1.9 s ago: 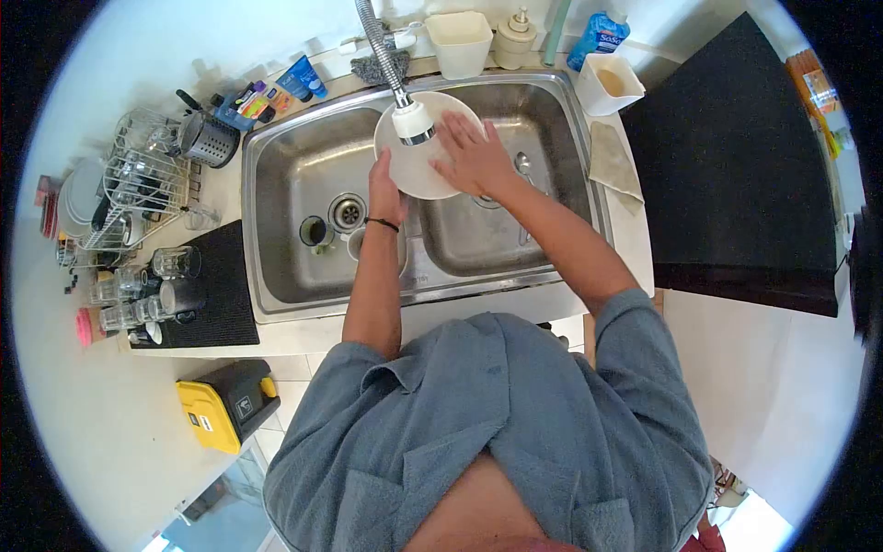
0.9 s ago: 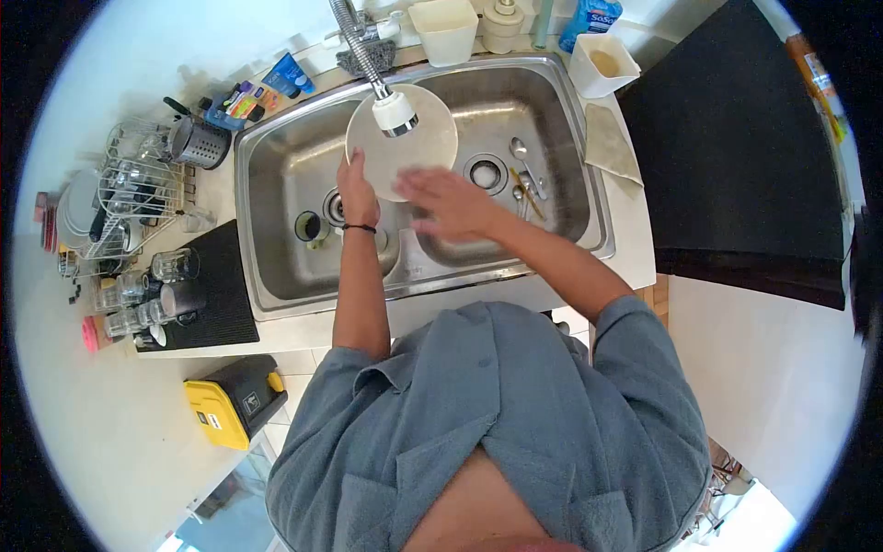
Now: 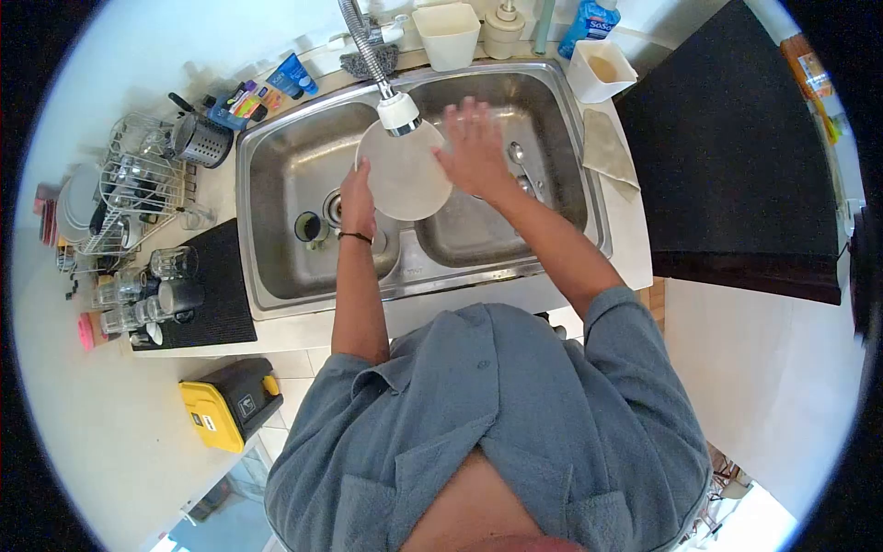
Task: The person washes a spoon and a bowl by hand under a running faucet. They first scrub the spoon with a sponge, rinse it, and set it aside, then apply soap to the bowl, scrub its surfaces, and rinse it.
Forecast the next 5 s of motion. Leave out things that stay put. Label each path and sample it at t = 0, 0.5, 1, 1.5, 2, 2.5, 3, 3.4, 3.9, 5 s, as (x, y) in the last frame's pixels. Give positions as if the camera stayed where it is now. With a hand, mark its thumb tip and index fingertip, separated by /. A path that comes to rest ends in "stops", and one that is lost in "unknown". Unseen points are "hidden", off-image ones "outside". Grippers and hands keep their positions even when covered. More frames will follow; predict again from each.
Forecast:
white ceramic bowl: (404, 168) (399, 167) (436, 151) (428, 138) (407, 156) (411, 147) (434, 167) (412, 154) (422, 164) (428, 159)
left hand: (365, 158)/(375, 156) (362, 159)/(372, 154) (381, 153)/(392, 154) (384, 143)/(399, 135) (353, 156)/(374, 145) (352, 148)/(380, 144) (372, 139)/(396, 147) (351, 150)/(378, 150) (367, 153)/(392, 151) (400, 138)/(417, 131)
right hand: (431, 156)/(443, 116) (434, 185)/(431, 144) (476, 171)/(467, 141) (456, 171)/(443, 140) (443, 127)/(451, 118) (421, 195)/(410, 165) (397, 148)/(401, 131) (433, 207)/(418, 184) (450, 111)/(437, 131) (433, 125)/(435, 108)

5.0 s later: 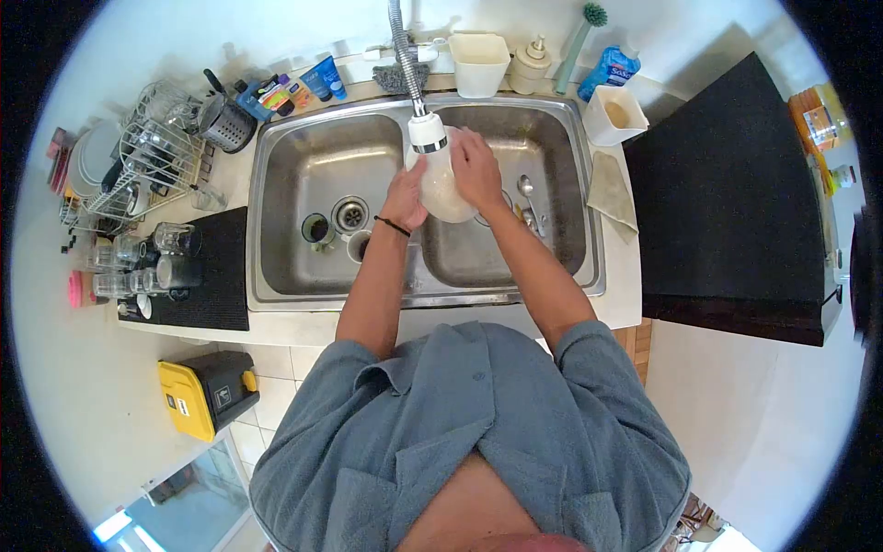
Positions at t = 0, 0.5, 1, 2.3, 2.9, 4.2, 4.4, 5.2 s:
white ceramic bowl: (446, 179) (434, 174) (440, 175) (450, 162) (428, 175) (478, 161) (475, 159) (448, 203)
left hand: (423, 156)/(439, 151) (391, 165)/(415, 153) (392, 166)/(415, 154) (421, 170)/(426, 164) (383, 173)/(394, 167) (425, 176)/(444, 154) (419, 167)/(444, 145) (427, 203)/(421, 181)
right hand: (455, 148)/(459, 132) (451, 201)/(454, 170) (481, 142)/(475, 132) (474, 171)/(475, 169) (413, 234)/(406, 195) (393, 171)/(448, 143) (395, 168)/(441, 136) (598, 116)/(598, 112)

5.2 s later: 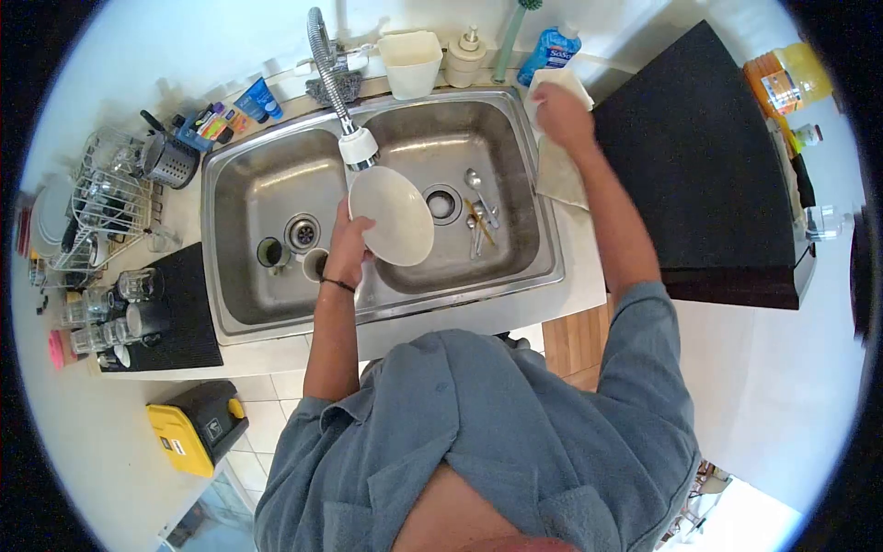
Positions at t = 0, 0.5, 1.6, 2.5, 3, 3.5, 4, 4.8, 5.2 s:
white ceramic bowl: (390, 215) (427, 244) (429, 203) (422, 209) (425, 212) (416, 224) (428, 222) (420, 210) (432, 225)
yellow and green sponge: hidden hidden (484, 213) (472, 192) (434, 154) (465, 203) (419, 158) (443, 197) (448, 170)
left hand: (369, 219)/(362, 196) (406, 265)/(389, 238) (416, 229)/(402, 212) (405, 237)/(397, 213) (382, 209)/(393, 201) (393, 251)/(387, 227) (389, 224)/(397, 205) (395, 225)/(386, 186) (396, 216)/(406, 194)
right hand: (538, 104)/(537, 99) (541, 100)/(539, 96) (466, 229)/(472, 201) (460, 196)/(476, 179) (428, 173)/(415, 157) (453, 209)/(460, 192) (416, 175)/(414, 149) (441, 221)/(425, 192) (445, 191)/(433, 167)

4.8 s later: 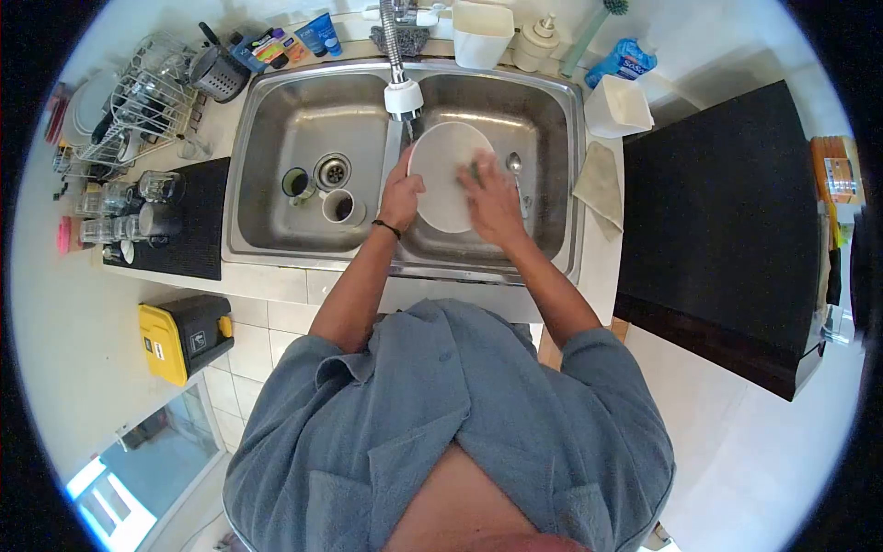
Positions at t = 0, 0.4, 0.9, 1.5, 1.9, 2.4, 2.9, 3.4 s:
white ceramic bowl: (451, 177) (460, 195) (452, 190) (459, 175) (455, 192) (457, 181) (461, 204) (460, 184)
yellow and green sponge: (477, 170) (490, 144) (502, 171) (511, 153) (512, 181) (517, 173) (495, 152) (520, 199)
left hand: (422, 184)/(424, 145) (426, 175)/(442, 158) (425, 192)/(425, 181) (424, 175)/(430, 160) (421, 205)/(424, 181) (433, 199)/(433, 179) (414, 208)/(433, 184) (423, 195)/(426, 159)
right hand: (470, 193)/(461, 161) (481, 165)/(476, 139) (489, 177)/(503, 164) (489, 158)/(498, 148) (491, 189)/(506, 177) (494, 177)/(504, 166) (483, 171)/(485, 147) (499, 194)/(512, 185)

